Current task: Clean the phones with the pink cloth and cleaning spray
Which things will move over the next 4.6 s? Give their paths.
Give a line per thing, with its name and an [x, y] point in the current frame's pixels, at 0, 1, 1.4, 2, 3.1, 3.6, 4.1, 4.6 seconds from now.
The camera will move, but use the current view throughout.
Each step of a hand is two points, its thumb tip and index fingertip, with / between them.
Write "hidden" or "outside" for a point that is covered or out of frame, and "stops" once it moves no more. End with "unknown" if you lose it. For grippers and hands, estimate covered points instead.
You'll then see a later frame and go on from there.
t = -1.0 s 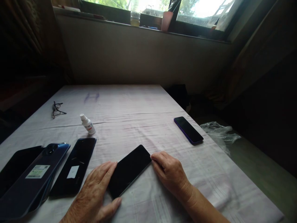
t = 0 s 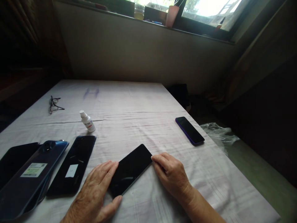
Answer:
small pink cloth: [152, 157] [143, 164] [150, 154] [148, 154] [143, 154] [144, 156] [145, 160] [143, 159]
right hand: [155, 161]/[150, 161] [148, 166]/[142, 167] [153, 156]/[149, 158] [151, 156]/[147, 157] [146, 156]/[142, 157] [148, 158]/[143, 160] [150, 161]/[144, 163] [148, 161]/[142, 162]

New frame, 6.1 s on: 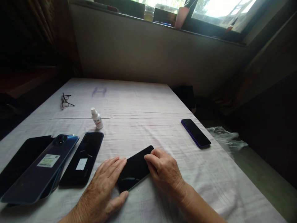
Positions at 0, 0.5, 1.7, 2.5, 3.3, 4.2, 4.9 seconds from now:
small pink cloth: [145, 157] hidden [148, 149] [163, 150] [164, 149] [166, 151] [156, 154]
left hand: [120, 186]/[126, 162] [120, 186]/[126, 162] [120, 186]/[127, 162] [118, 187]/[129, 162] [94, 159]/[104, 146] [91, 171]/[98, 157] [131, 180]/[134, 154]
right hand: [150, 160]/[144, 160] [144, 158]/[140, 160] [150, 150]/[146, 152] [164, 151]/[160, 149] [165, 149]/[161, 147] [165, 150]/[162, 149] [159, 154]/[155, 156]

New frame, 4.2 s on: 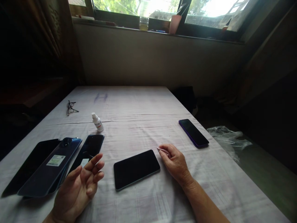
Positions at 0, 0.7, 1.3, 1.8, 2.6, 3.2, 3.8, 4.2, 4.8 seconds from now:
black smartphone with gray edge: [136, 169] [138, 166] [138, 168] [139, 168] [139, 167] [139, 168] [139, 167] [139, 167] [135, 160]
small pink cloth: [162, 151] [153, 154] [153, 157] [152, 159] [148, 153] [154, 151] [154, 160] [152, 157] [169, 148]
left hand: [91, 168]/[98, 156] [130, 179]/[132, 155] [129, 180]/[133, 155] [130, 180]/[133, 155] [130, 179]/[133, 155] [130, 179]/[132, 155] [131, 179]/[132, 155] [130, 179]/[132, 155] [124, 165]/[124, 147]
right hand: [161, 150]/[158, 149] [156, 154]/[152, 155] [157, 157]/[153, 159] [155, 158]/[151, 161] [151, 153]/[148, 155] [156, 152]/[153, 153] [158, 161]/[153, 162] [156, 158]/[152, 159] [166, 148]/[163, 148]

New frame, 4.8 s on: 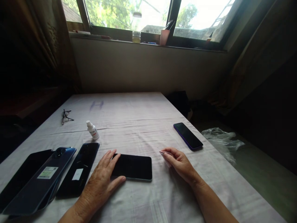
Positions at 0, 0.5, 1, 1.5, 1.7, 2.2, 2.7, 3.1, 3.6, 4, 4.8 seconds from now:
black smartphone with gray edge: [131, 167] [134, 163] [136, 163] [137, 176] [140, 182] [137, 196] [137, 196] [137, 196] [137, 196] [139, 176] [138, 172]
small pink cloth: [164, 153] [163, 155] [167, 157] [165, 161] [164, 163] [159, 190] [148, 189] [152, 183] [172, 185] [155, 161] [151, 158]
left hand: [120, 173]/[120, 154] [121, 166]/[125, 146] [127, 169]/[132, 146] [128, 185]/[125, 166] [137, 181]/[134, 169] [151, 179]/[149, 178] [142, 189]/[140, 185] [155, 183]/[153, 182] [148, 188]/[147, 178] [130, 186]/[129, 166] [126, 184]/[128, 163]

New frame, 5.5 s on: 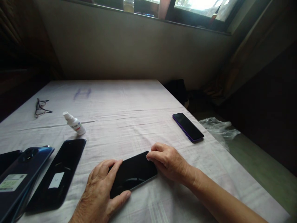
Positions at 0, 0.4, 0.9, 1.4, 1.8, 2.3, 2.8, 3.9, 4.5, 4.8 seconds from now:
black smartphone with gray edge: [133, 173] [133, 174] [133, 173] [131, 172] [131, 178] [132, 177] [131, 179] stops
small pink cloth: [148, 157] [148, 160] [145, 158] [161, 160] [154, 165] [152, 166] [145, 173] [146, 165] [143, 164] [138, 171]
left hand: [122, 187]/[122, 163] [123, 187]/[122, 162] [122, 186]/[122, 162] [124, 185]/[119, 163] [119, 193]/[120, 169] [124, 191]/[123, 167] [110, 204]/[122, 168] [113, 202]/[123, 169] [113, 202]/[122, 168] [113, 200]/[121, 168]
right hand: [150, 155]/[146, 160] [150, 157]/[146, 162] [148, 156]/[145, 161] [162, 161]/[156, 162] [156, 166]/[151, 165] [155, 166]/[150, 165] [150, 173]/[143, 172] [149, 166]/[144, 168] [145, 165]/[141, 167] [144, 167]/[139, 169]

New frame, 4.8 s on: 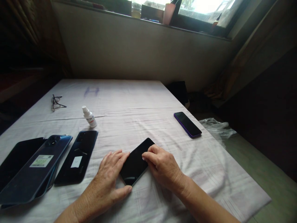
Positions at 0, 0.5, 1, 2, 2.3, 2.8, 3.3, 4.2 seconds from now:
small pink cloth: [143, 158] [147, 154] [142, 154] [143, 157] [151, 153] [148, 157] [143, 161] [141, 155]
left hand: [122, 181]/[130, 154] [117, 170]/[121, 147] [119, 170]/[122, 148] [120, 170]/[120, 149] [131, 186]/[126, 163] [129, 184]/[132, 160] stops
right hand: [149, 155]/[144, 157] [149, 152]/[146, 155] [143, 151]/[141, 154] [146, 154]/[142, 158] [153, 153]/[150, 155] [150, 158]/[146, 160] [146, 159]/[143, 162] [142, 156]/[140, 158]

